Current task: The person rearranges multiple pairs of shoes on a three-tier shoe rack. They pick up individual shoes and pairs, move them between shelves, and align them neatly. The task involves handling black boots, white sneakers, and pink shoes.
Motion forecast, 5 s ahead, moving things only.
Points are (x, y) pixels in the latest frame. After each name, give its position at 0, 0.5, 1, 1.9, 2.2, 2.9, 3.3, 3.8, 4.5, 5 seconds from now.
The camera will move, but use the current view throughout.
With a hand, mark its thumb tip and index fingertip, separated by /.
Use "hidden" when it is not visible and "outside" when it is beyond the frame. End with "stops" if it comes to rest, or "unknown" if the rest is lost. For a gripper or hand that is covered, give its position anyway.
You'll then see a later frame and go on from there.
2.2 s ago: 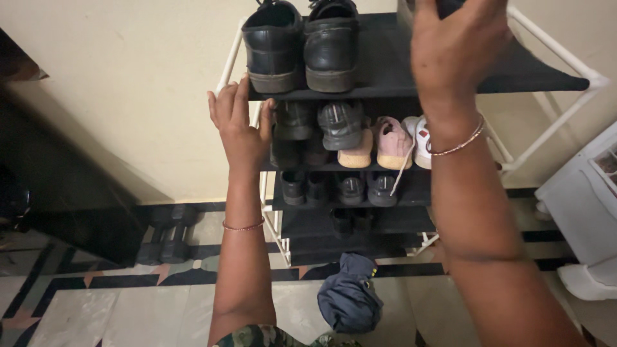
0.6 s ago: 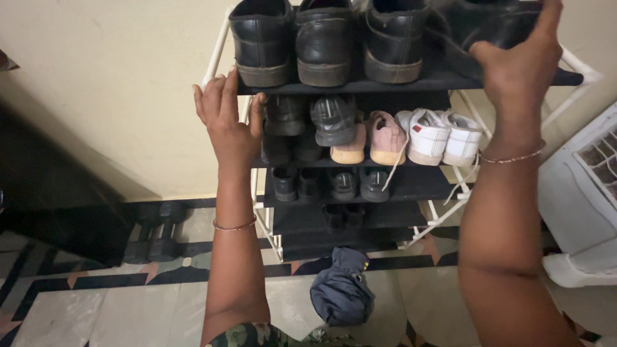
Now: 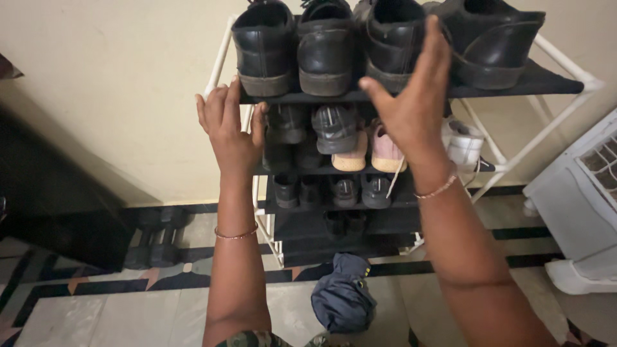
large black lace-up shoe: (264, 48) (264, 48) (270, 45) (282, 52) stops
large black lace-up shoe: (325, 48) (325, 48) (325, 42) (349, 52) stops
large black leather shoe: (393, 43) (410, 32) (420, 49) stops
black sneaker with striped heel: (335, 128) (335, 128) (335, 128) (335, 128) (331, 125) (370, 114) (382, 122) (331, 117) (337, 116) (337, 116)
pair of white sneakers: (459, 146) (459, 146) (459, 146) (459, 146) (459, 146) (459, 146) (459, 146) (459, 146) (437, 140) (437, 143)
left hand: (263, 105)/(237, 79) (265, 106)/(238, 79) (272, 110)/(244, 76) (284, 135)/(249, 109) (305, 141)/(256, 114) (305, 133)/(257, 112) (305, 132)/(258, 115) stops
right hand: (371, 81)/(440, 23) (408, 68)/(462, 7) (302, 88)/(359, 22) (351, 125)/(375, 103) (312, 149)/(348, 103) (354, 118)/(387, 108) (403, 131)/(402, 117) (311, 136)/(353, 99) (444, 161)/(445, 133) (445, 161)/(446, 141)

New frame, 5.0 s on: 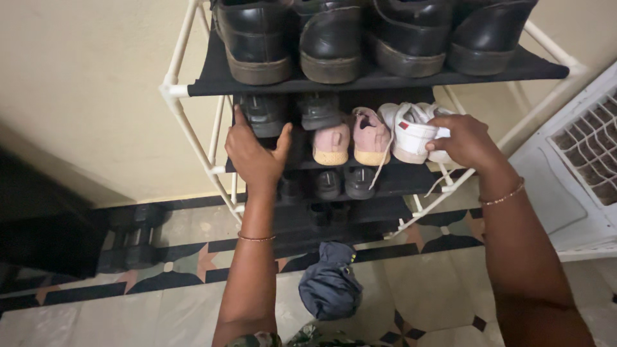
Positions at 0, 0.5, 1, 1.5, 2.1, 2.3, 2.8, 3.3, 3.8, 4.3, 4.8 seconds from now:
black sneaker with striped heel: (319, 111) (319, 111) (319, 111) (319, 111) (319, 111) (319, 111) (319, 111) (319, 111) (319, 111) (319, 111) (354, 132)
pair of white sneakers: (422, 132) (462, 174) (439, 204) (406, 177) (399, 183) stops
pair of pink shoes: (353, 138) (353, 138) (353, 138) (353, 138) (353, 138) (348, 137) (341, 140) (411, 134) (433, 135) (451, 134) (451, 134)
right hand: (427, 148)/(428, 128) (497, 200)/(502, 184) (465, 225)/(463, 215) (409, 183)/(410, 172) (386, 175)/(392, 159) (358, 156)/(358, 127) (336, 147)/(342, 126) (417, 148)/(421, 123) (440, 147)/(448, 125) (357, 150)/(366, 123) (349, 137)/(370, 123)

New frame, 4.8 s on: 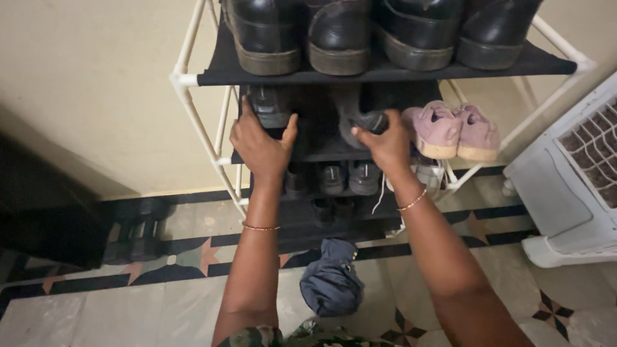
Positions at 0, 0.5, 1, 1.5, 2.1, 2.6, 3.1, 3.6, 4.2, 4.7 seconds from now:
black sneaker with striped heel: (270, 106) (331, 106) (346, 125) (349, 130) stops
black sneaker with striped heel: (362, 120) (396, 117) (389, 119) (385, 121) (387, 121) (389, 121) (389, 119) (388, 119) (387, 119) (382, 123)
black laced and strapped shoe pair: (297, 179) (297, 179) (297, 179) (297, 179) (297, 179) (297, 179) (297, 179) (297, 179) (297, 179) (287, 157)
left hand: (295, 116)/(243, 100) (351, 125)/(304, 97) (366, 153)/(324, 127) (368, 161)/(326, 132) (361, 160)/(329, 128) (346, 138)/(302, 114) (345, 135)/(305, 115) (307, 131)/(280, 113) (322, 132)/(304, 118) (306, 189)/(294, 178)
right hand: (355, 131)/(376, 118) (377, 134)/(408, 115) (372, 142)/(400, 116) (373, 143)/(402, 117) (373, 143)/(404, 117) (374, 142)/(405, 117) (374, 142)/(405, 117) (373, 142)/(404, 117) stops

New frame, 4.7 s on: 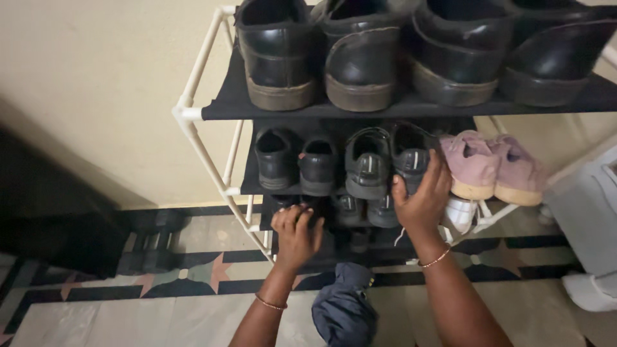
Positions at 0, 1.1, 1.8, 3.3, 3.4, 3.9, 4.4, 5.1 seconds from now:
black laced and strapped shoe pair: (297, 207) (303, 250) (313, 275) (289, 275) (282, 272) (267, 269) (285, 282) (293, 279)
small black shoe with striped heel: (349, 210) (349, 210) (347, 212) (341, 202) (330, 204) (317, 203) (348, 200) (348, 200)
left hand: (322, 219)/(309, 207) (322, 223)/(303, 204) (321, 222)/(300, 206) (317, 228)/(301, 200) (317, 228)/(303, 200) (315, 227)/(296, 197) (319, 230)/(300, 194) (311, 230)/(301, 196)
right hand: (395, 177)/(434, 151) (399, 198)/(423, 184) (351, 220)/(355, 202) (332, 212)/(335, 193) (322, 213)/(321, 193) (316, 208)/(319, 192) (360, 207)/(366, 191) (370, 213)/(374, 190)

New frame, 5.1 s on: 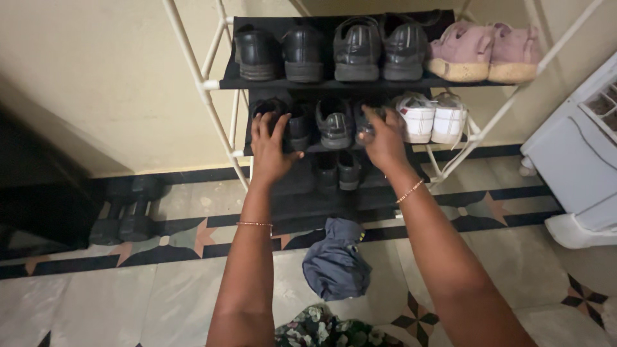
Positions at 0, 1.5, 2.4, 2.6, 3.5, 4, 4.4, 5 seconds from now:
black laced and strapped shoe pair: (281, 120) (270, 112) (279, 108) (291, 106) (273, 127) (267, 123) (228, 133) (187, 147)
small black shoe with striped heel: (373, 120) (379, 93) stops
pair of black buckle shoes: (337, 171) (337, 161) (333, 175) (346, 153) (349, 123) (358, 119) (303, 87) (274, 104)
left hand: (300, 157)/(288, 114) (290, 153)/(276, 107) (308, 133)/(293, 100) (319, 132)/(304, 100) (293, 129)/(288, 119) (277, 161)/(272, 122) (204, 185)/(214, 134) (161, 207)/(174, 144)
right hand: (362, 135)/(365, 108) (321, 184)/(325, 163) (353, 211)/(358, 193) (372, 209)/(382, 190) (377, 207)/(390, 182) (384, 197)/(398, 172) (326, 155)/(335, 133) (255, 131)/(266, 115)

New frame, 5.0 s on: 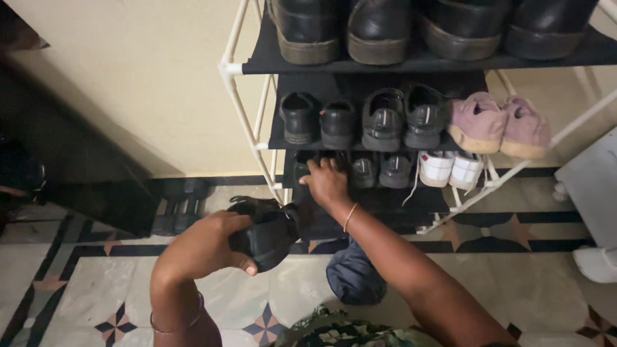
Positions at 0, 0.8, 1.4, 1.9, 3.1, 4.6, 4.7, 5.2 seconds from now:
black sneaker with striped heel: (383, 120) (383, 120) (383, 120) (383, 120) (383, 120) (383, 120) (383, 120) (399, 101)
pair of plain black shoes: (318, 120) (318, 120) (329, 108) (337, 98) (364, 191) (522, 176) (528, 176) (515, 176)
black laced and strapped shoe pair: (265, 229) (294, 199) (294, 123) (290, 109) (313, 108) (318, 113) stops
left hand: (252, 275)/(256, 226) (254, 274)/(251, 221) (299, 188)/(278, 147) (309, 157)/(287, 118) (326, 143)/(310, 108) (411, 148)/(412, 111) (424, 147)/(428, 105) (434, 146)/(424, 107)
right hand: (301, 181)/(309, 167) (384, 144)/(388, 138) (331, 124)/(329, 104) (325, 125)/(323, 116) (398, 212)/(396, 201) (537, 208)/(563, 197) (540, 210)/(567, 201) (538, 209)/(550, 199)

